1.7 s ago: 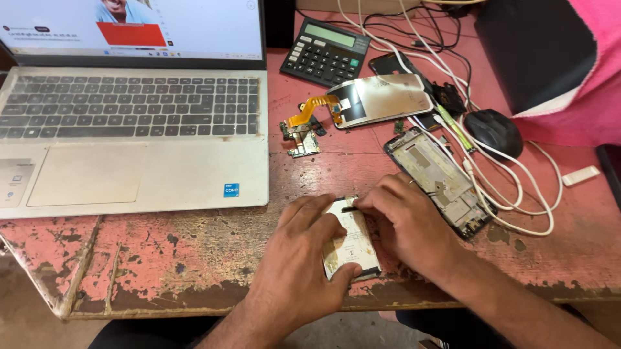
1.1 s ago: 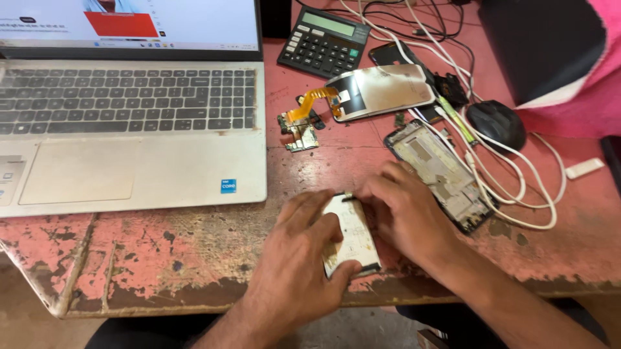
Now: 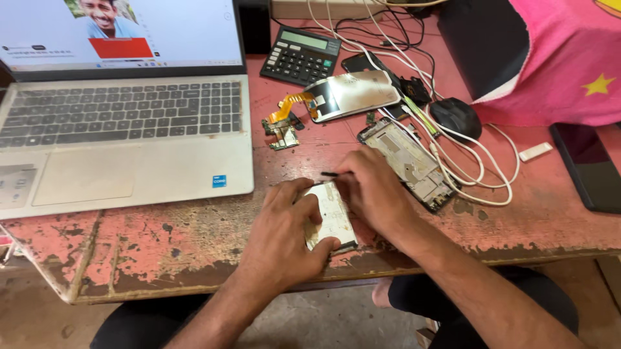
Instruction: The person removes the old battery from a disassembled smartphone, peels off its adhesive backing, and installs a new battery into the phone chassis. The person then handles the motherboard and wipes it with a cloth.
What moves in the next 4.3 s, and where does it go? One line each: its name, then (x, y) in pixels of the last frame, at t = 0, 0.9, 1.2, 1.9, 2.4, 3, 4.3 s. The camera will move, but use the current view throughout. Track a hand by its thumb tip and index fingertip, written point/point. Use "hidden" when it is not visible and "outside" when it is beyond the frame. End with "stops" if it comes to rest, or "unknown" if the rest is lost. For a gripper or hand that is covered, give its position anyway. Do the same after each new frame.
left hand: (335, 243)/(314, 223) (336, 246)/(313, 229) (337, 245)/(315, 226) (339, 248)/(317, 229) (340, 246)/(317, 228) (340, 246)/(319, 228) (339, 246)/(302, 179)
right hand: (348, 180)/(342, 173) (356, 200)/(346, 188) (360, 189)/(348, 177) (353, 194)/(344, 183) (356, 186)/(342, 177) (358, 191)/(344, 183) (378, 235)/(354, 208)

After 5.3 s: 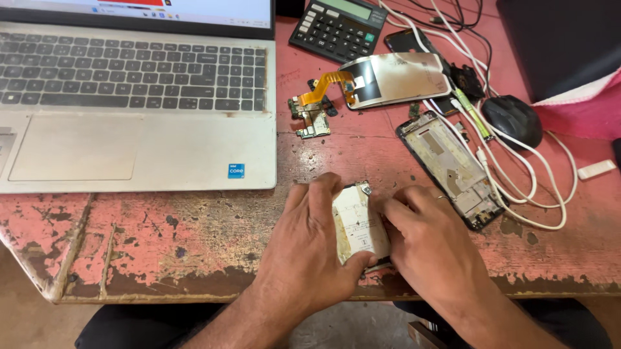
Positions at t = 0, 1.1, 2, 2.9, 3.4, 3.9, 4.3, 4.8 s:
black metal tweezers: hidden hidden (402, 203) (417, 210) stops
left hand: (367, 259)/(332, 180) (362, 255)/(331, 167) (371, 258)/(375, 221) (364, 255)/(341, 172) (364, 252)/(340, 170) (365, 256)/(340, 172) (362, 248)/(334, 163) (363, 251)/(332, 166)
right hand: (405, 237)/(386, 210) (404, 234)/(380, 209) (430, 233)/(405, 199) (378, 329)/(378, 233) (379, 319)/(379, 225) (380, 327)/(384, 224) (372, 316)/(374, 212) (364, 322)/(373, 205)

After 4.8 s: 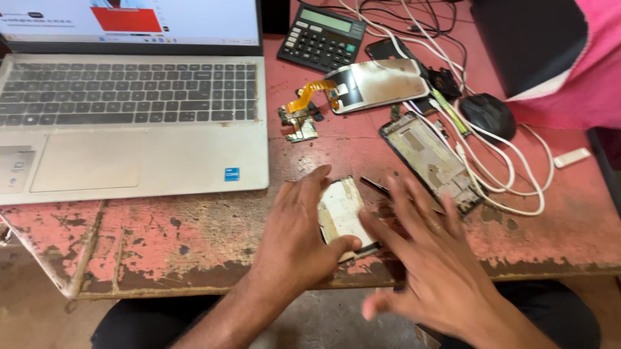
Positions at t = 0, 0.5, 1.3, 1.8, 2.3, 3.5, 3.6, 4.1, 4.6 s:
right hand: (355, 310)/(359, 201) (350, 300)/(355, 196) (365, 320)/(367, 211) (343, 288)/(348, 193) (342, 276)/(340, 178) (350, 287)/(348, 189) (337, 260)/(336, 176) (340, 271)/(342, 180) (351, 291)/(351, 190)

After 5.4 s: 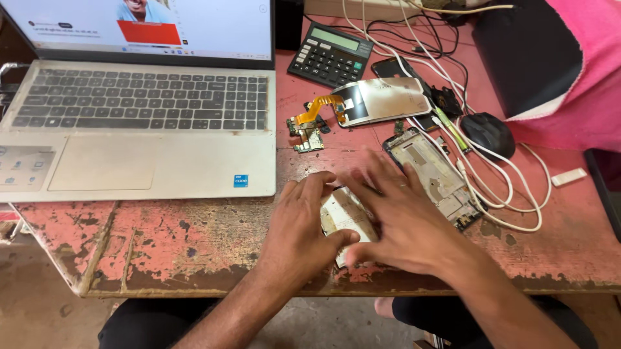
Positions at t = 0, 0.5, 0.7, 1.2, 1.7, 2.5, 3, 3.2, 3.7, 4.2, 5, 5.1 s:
flat phone battery: (348, 224) (347, 223) (355, 213) (354, 209) (361, 205) (358, 207) (372, 209) (390, 200) (394, 207) (396, 204) (401, 198) (398, 193)
left hand: (354, 237)/(331, 178) (347, 213)/(332, 170) (344, 192)/(339, 158) (356, 167)/(341, 181) (370, 174)/(348, 160) (339, 154)/(329, 171) (343, 183)/(348, 158) (351, 176)/(356, 178) (333, 160)/(309, 191) (356, 176)/(343, 185) (354, 186)/(350, 175) (353, 183)/(351, 172)
right hand: (348, 257)/(350, 164) (384, 199)/(386, 185) (365, 210)/(362, 197) (367, 222)/(361, 186) (372, 214)/(383, 169) (374, 212)/(389, 167) (394, 203)/(399, 166) (411, 181)/(407, 160) (415, 184)/(414, 162) (417, 184)/(419, 159) (414, 210)/(424, 202) (413, 212)/(422, 210)

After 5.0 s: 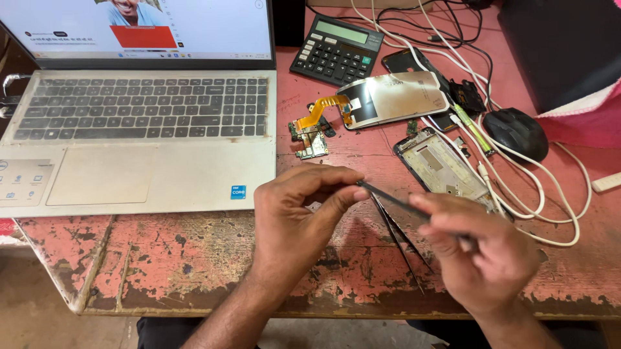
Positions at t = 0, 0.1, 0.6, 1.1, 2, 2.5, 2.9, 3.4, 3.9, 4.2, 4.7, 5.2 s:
flat phone battery: (412, 209) (409, 204) (396, 200) (390, 196) (399, 198) (380, 217) (385, 214) (392, 208) (362, 220) (360, 210) (380, 222) (380, 239)
left hand: (361, 195)/(356, 183) (359, 192)/(357, 181) (365, 198)/(364, 163) (367, 206)/(351, 188) (305, 173)/(297, 213) (375, 200)/(375, 194) (373, 210)/(380, 197) (365, 221)/(367, 202) (358, 205)/(357, 163) (351, 195)/(350, 176) (381, 208)/(379, 198) (355, 193)/(357, 200)
right hand: (428, 223)/(439, 214) (427, 225)/(436, 223) (389, 241)/(396, 245) (402, 216)/(414, 173) (439, 185)/(446, 153) (402, 219)/(427, 165) (417, 214)/(425, 181) (420, 221)/(442, 184) (398, 248)/(397, 247) (447, 194)/(445, 192) (391, 231)/(391, 211) (384, 248)/(388, 235)

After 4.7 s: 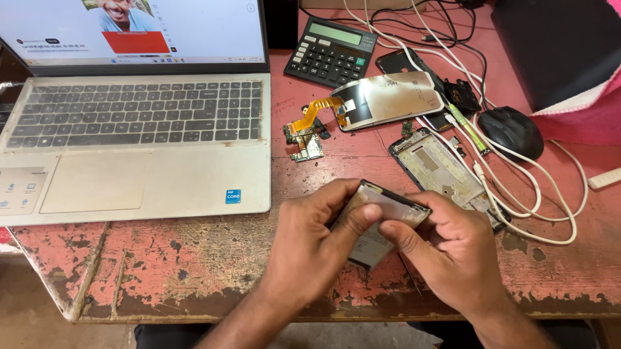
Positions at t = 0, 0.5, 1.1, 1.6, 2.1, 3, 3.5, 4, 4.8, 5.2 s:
flat phone battery: (376, 223) (376, 241) (383, 230) (377, 231) (361, 201) (378, 207) (381, 217) (379, 203) (366, 217) (369, 222)
left hand: (377, 210)/(374, 199) (349, 195)/(352, 202) (362, 204)/(353, 201) (373, 215)/(355, 205) (356, 201)/(359, 181) (368, 212)/(366, 192) (362, 215)/(372, 202) (362, 209)/(361, 189) (350, 193)/(367, 179) (362, 203)/(361, 194)
right hand: (387, 232)/(387, 212) (380, 249)/(384, 236) (398, 232)/(394, 213) (406, 223)/(388, 211) (420, 203)/(423, 192) (415, 218)/(409, 201) (418, 218)/(410, 204) (419, 214)/(409, 193) (401, 214)/(395, 189) (404, 212)/(387, 192)

